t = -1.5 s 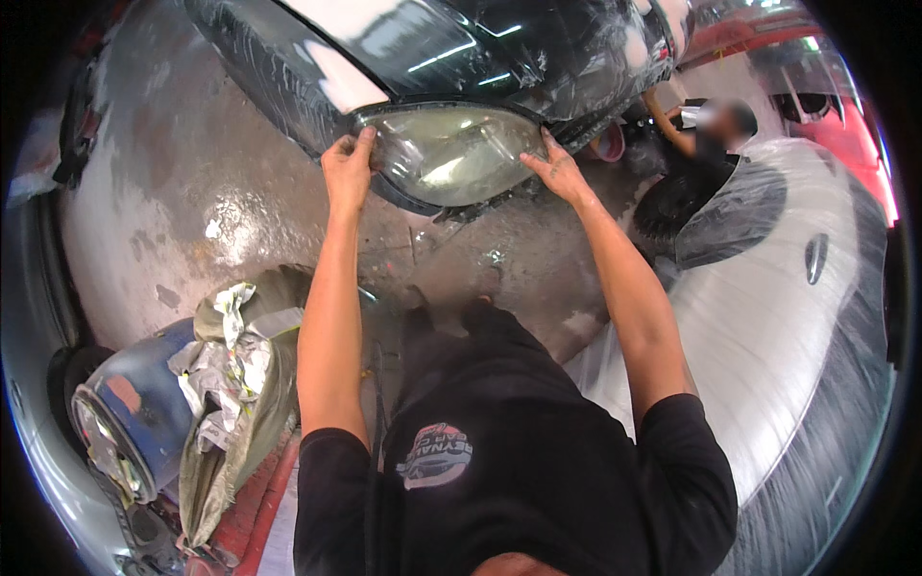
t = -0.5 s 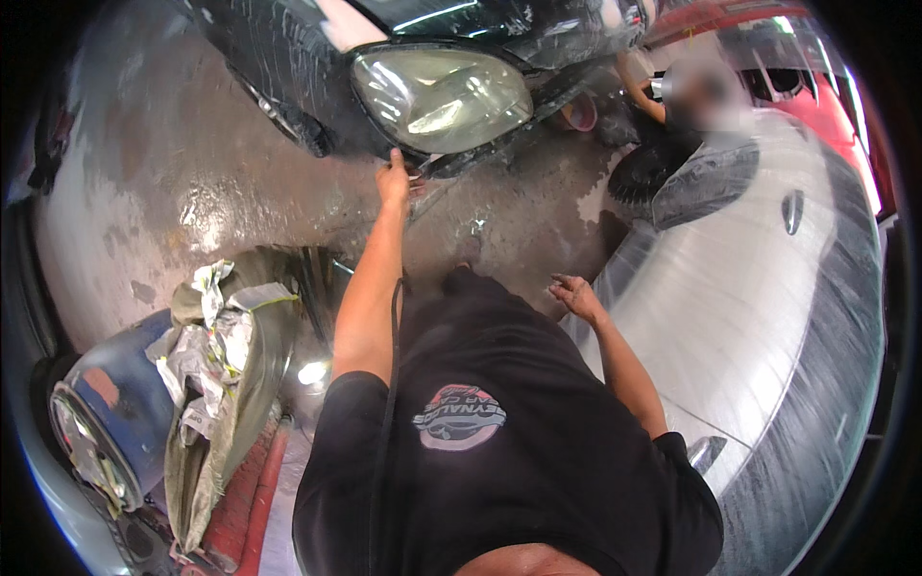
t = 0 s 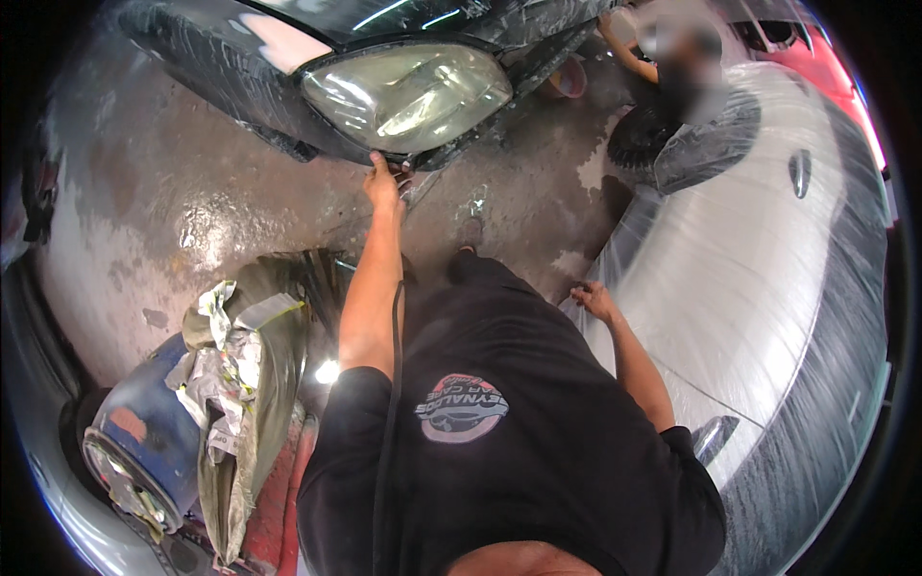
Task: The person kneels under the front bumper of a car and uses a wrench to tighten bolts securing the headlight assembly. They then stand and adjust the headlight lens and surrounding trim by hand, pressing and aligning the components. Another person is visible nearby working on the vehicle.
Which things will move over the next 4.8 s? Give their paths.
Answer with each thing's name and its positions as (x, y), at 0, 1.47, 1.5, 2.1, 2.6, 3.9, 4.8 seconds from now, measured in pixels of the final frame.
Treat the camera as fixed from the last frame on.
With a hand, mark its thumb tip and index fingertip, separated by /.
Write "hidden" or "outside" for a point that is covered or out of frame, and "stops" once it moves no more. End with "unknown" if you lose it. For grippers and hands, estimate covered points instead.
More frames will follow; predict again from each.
left hand: (373, 152)/(394, 168) (355, 116)/(326, 126) (355, 117)/(326, 127) (345, 116)/(322, 129) (343, 116)/(317, 129) (357, 108)/(294, 111) (352, 106)/(287, 91)
right hand: (571, 290)/(572, 282) (498, 101)/(499, 82) (498, 101)/(498, 83) (496, 104)/(492, 83) (492, 109)/(486, 85) (503, 96)/(498, 80) (506, 94)/(497, 79)

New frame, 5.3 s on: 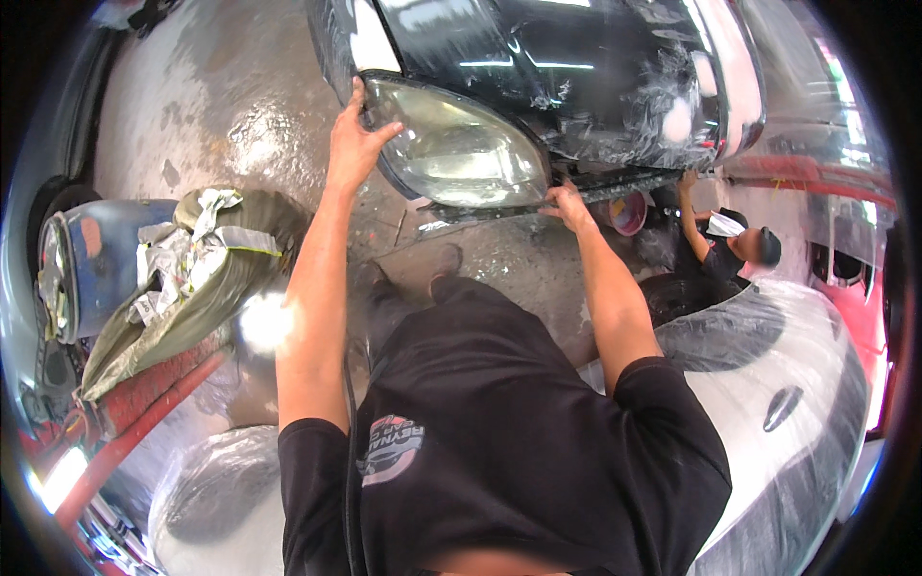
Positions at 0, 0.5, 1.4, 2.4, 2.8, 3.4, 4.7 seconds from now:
right hand: (549, 195)/(550, 177) (547, 196)/(548, 178) (543, 193)/(555, 177) (542, 194)/(556, 177) (536, 195)/(551, 176) (533, 195)/(548, 178) (660, 178)/(641, 174)

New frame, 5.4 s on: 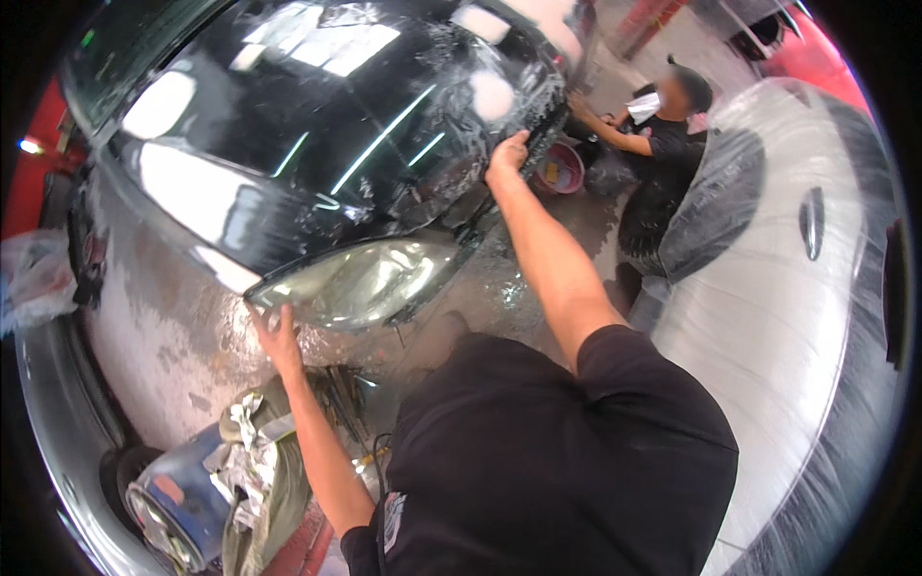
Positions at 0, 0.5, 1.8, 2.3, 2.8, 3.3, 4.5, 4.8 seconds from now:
clear headlight assembly: (357, 282) (358, 281) (406, 231) stops
left hand: (286, 306)/(251, 302) (286, 305)/(249, 300) (383, 214)/(365, 197) (540, 114)/(535, 73) (531, 121)/(527, 77) (536, 123)/(531, 77) (523, 126)/(518, 74) (517, 126)/(529, 70)
right hand: (527, 131)/(507, 141) (527, 132)/(508, 144) (513, 130)/(503, 142) (537, 80)/(542, 91) (532, 87)/(524, 103) (523, 92)/(515, 107) (557, 103)/(550, 102) (579, 42)/(577, 35)

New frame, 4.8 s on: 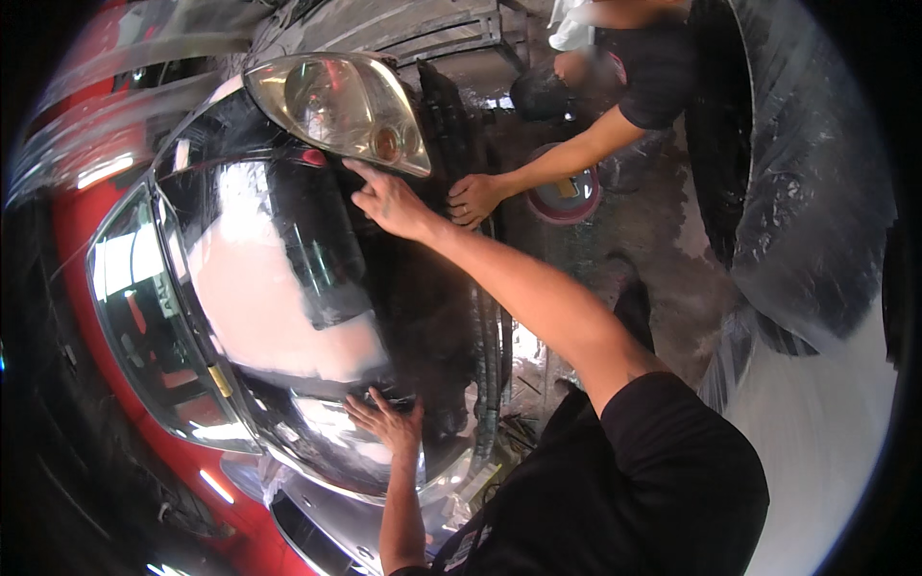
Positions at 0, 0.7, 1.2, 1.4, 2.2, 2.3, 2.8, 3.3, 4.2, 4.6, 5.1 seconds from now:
clear headlight assembly: (447, 477) (447, 477) (447, 477) (447, 477) (429, 480) (428, 479) (427, 483) (431, 479) (426, 491) stops
left hand: (419, 399)/(367, 387) (425, 396)/(377, 376) (452, 430)/(431, 425) (449, 468)/(437, 468) (419, 487)/(402, 495) (420, 486)/(402, 496) (421, 487)/(401, 496) (415, 485)/(396, 495) (459, 479)/(447, 474) (417, 498)/(406, 500) (406, 494)/(392, 497)
right hand: (361, 199)/(351, 170) (351, 149)/(336, 129) (547, 267)/(543, 252) (573, 298)/(568, 278) (445, 477)/(414, 475) (447, 474)/(416, 469) (453, 471)/(430, 461) (450, 458)/(442, 440) (555, 388)/(547, 371) (609, 373)/(604, 360) (577, 397)/(570, 383)

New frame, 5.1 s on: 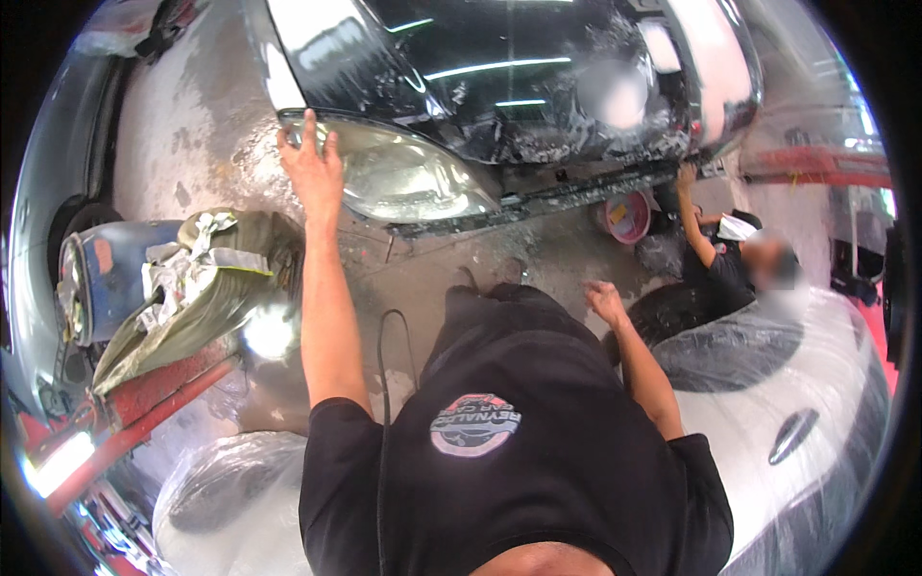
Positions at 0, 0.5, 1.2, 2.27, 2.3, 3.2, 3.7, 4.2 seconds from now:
left hand: (333, 135)/(315, 111) (453, 198)/(444, 157) (573, 140)/(576, 118) (642, 46)/(639, 72) (643, 46)/(641, 72) (636, 52)/(633, 79) stops
right hand: (591, 292)/(585, 280) (586, 309)/(581, 301) (619, 286)/(617, 275) (731, 152)/(733, 139) (733, 148)/(735, 136) (740, 128)/(736, 115) stops

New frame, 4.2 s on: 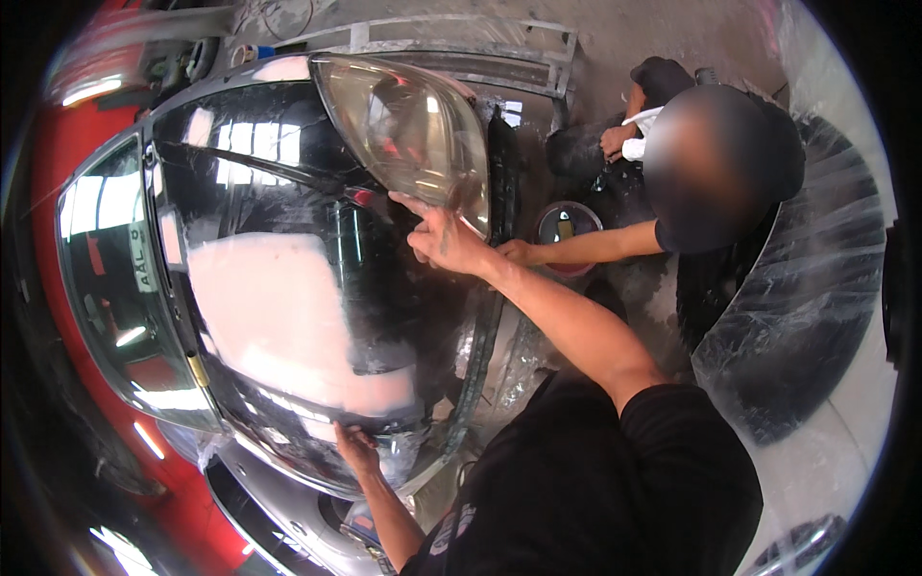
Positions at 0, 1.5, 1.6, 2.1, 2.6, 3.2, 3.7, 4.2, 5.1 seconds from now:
right hand: (418, 241)/(396, 194) (496, 204)/(496, 187) (494, 211)/(498, 202) (478, 209)/(478, 201) (478, 208)/(484, 197) (478, 208)/(484, 201) (478, 207)/(478, 204) (481, 230)/(481, 224) (433, 258)/(431, 242)

